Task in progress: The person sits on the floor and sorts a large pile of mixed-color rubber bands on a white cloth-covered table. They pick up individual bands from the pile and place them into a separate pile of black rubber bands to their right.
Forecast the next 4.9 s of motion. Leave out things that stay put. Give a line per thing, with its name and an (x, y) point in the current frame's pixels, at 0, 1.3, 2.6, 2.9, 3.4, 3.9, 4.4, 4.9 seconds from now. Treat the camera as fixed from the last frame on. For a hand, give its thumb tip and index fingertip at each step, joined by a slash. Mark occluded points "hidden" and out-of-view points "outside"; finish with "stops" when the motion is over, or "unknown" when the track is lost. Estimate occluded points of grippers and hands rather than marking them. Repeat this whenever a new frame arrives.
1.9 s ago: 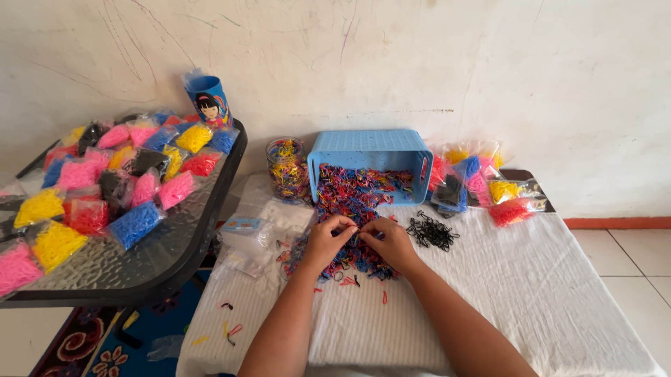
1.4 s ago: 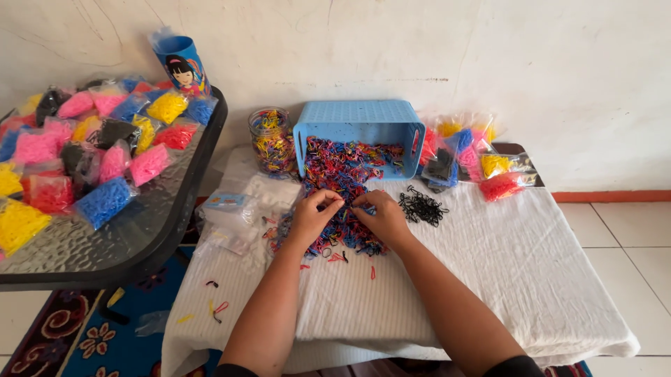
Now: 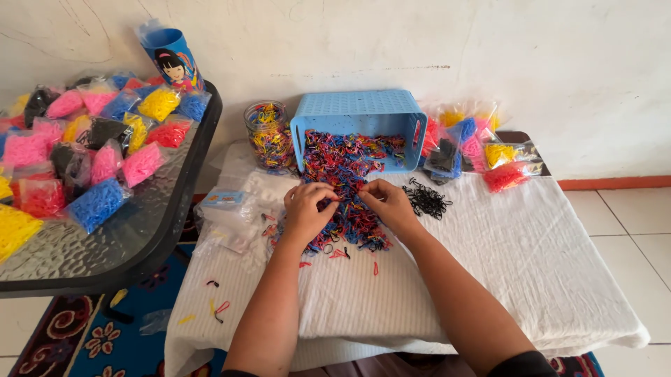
black rubber band: hidden hidden hidden hidden hidden hidden (342, 202) (376, 186)
left hand: (335, 204)/(337, 200) (345, 198)/(348, 192) (337, 201)/(334, 197) (342, 203)/(338, 201) (342, 200)/(338, 199) (343, 201)/(339, 201) (346, 206)/(341, 205) (318, 203)/(331, 195)
right hand: (362, 195)/(361, 193) (352, 200)/(353, 195) (359, 198)/(357, 192) (348, 204)/(342, 195) (352, 199)/(352, 197) (356, 200)/(350, 192) (348, 205)/(343, 200) (380, 190)/(376, 189)

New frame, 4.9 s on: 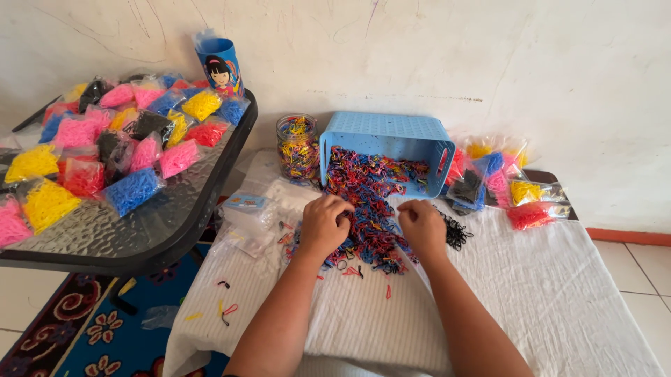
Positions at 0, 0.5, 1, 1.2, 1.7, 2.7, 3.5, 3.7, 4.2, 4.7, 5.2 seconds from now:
black rubber band: hidden hidden (371, 217) (368, 217) (365, 216) (369, 214) (399, 211) hidden hidden hidden hidden
left hand: (340, 217)/(353, 211) (352, 245)/(355, 236) (364, 223)/(365, 219) (364, 220)/(367, 215) (362, 216)/(366, 214) (361, 218)/(366, 213) (376, 243)/(379, 230) (365, 236)/(368, 227) (346, 215)/(359, 207) (367, 228)/(370, 222) (374, 224)/(373, 218)
right hand: (403, 212)/(399, 211) (399, 210)/(396, 209) (380, 216)/(378, 211) (372, 226)/(371, 215) (369, 228)/(369, 214) (375, 221)/(371, 211) (404, 219)/(400, 212) (399, 230)/(395, 225) (379, 243)/(377, 229) (380, 227)/(375, 218) (373, 233)/(370, 224)

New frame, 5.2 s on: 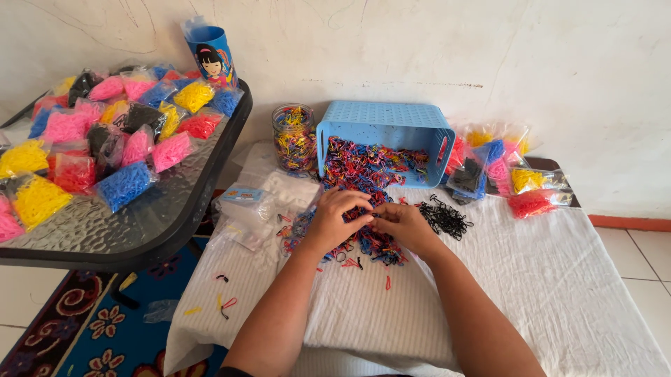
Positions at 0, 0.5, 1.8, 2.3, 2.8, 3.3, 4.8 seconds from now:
black rubber band: hidden hidden hidden hidden (368, 214) (371, 212) (429, 199)
left hand: (372, 215)/(371, 209) (360, 203)/(360, 204) (356, 203)/(357, 200) (358, 205)/(359, 201) (359, 204)/(359, 201) (359, 204)/(361, 201) (362, 205)/(367, 199)
right hand: (372, 224)/(368, 215) (378, 221)/(371, 210) (375, 221)/(372, 212) (373, 223)/(369, 220) (375, 219)/(371, 217) (377, 215)/(371, 210) (431, 200)/(433, 199)

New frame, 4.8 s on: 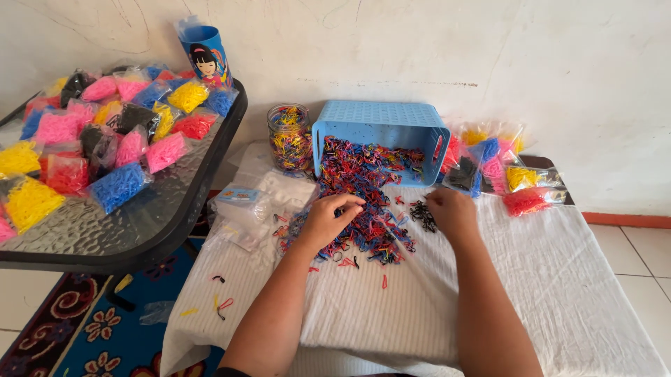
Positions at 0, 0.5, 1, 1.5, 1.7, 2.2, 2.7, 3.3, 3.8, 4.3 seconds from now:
black rubber band: (426, 199) (414, 212) hidden hidden hidden hidden hidden hidden hidden hidden
left hand: (359, 205)/(364, 199) (358, 205)/(364, 203) (359, 204)/(365, 203) (360, 206)/(365, 204) (363, 210)/(367, 207) (366, 216)/(367, 211) (352, 209)/(353, 208) (352, 207)/(358, 205) (371, 218)/(370, 211) (364, 212)/(363, 211)
right hand: (428, 200)/(429, 199) (413, 209)/(412, 204) (418, 203)/(415, 195) (415, 206)/(415, 195) (400, 205)/(398, 195) (370, 219)/(367, 208) (419, 198)/(416, 194) (401, 206)/(399, 204) (374, 209)/(372, 204) (375, 210)/(372, 204)

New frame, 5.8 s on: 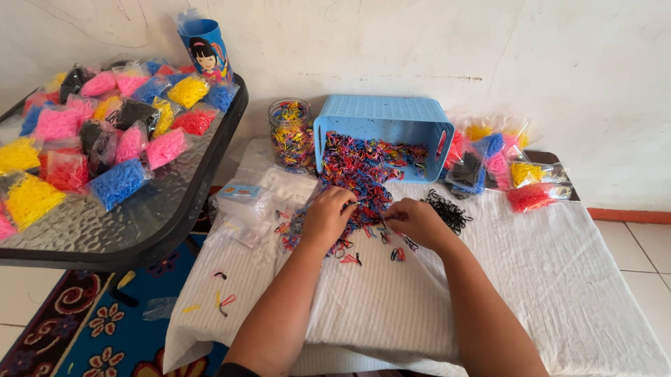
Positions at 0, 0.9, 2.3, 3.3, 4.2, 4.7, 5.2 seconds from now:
left hand: (354, 207)/(355, 203) (361, 205)/(361, 202) (376, 238)/(375, 231) (377, 232)/(374, 232) (379, 222)/(376, 217) (360, 200)/(359, 200) (356, 198)/(356, 197)
right hand: (389, 225)/(386, 218) (379, 216)/(376, 211) (386, 242)/(391, 236) (387, 246)/(391, 241) (385, 223)/(384, 221) (377, 247)/(371, 244) (361, 264)/(361, 258)

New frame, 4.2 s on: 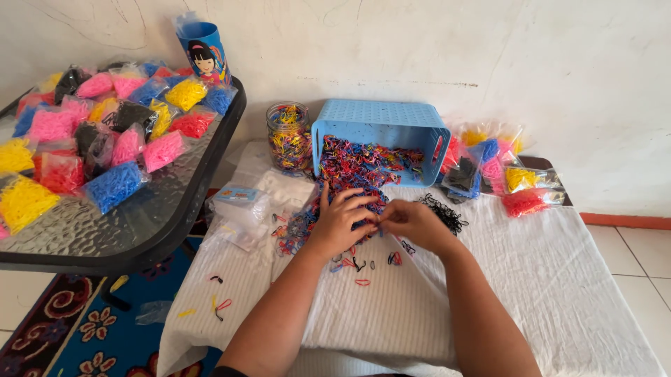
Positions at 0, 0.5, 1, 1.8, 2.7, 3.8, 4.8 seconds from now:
black rubber band: (355, 264) (355, 264) (355, 264) (356, 260) (412, 213) hidden hidden
left hand: (376, 225)/(373, 220) (357, 203)/(356, 203) (353, 201)/(353, 200) (354, 203)/(354, 202) (370, 220)/(364, 193) (356, 202)/(358, 188) (358, 203)/(358, 190)
right hand: (382, 226)/(381, 224) (374, 251)/(368, 247) (358, 267)/(358, 262) (369, 261)/(366, 257) (410, 209)/(411, 207) (375, 203)/(373, 192) (381, 207)/(376, 198)

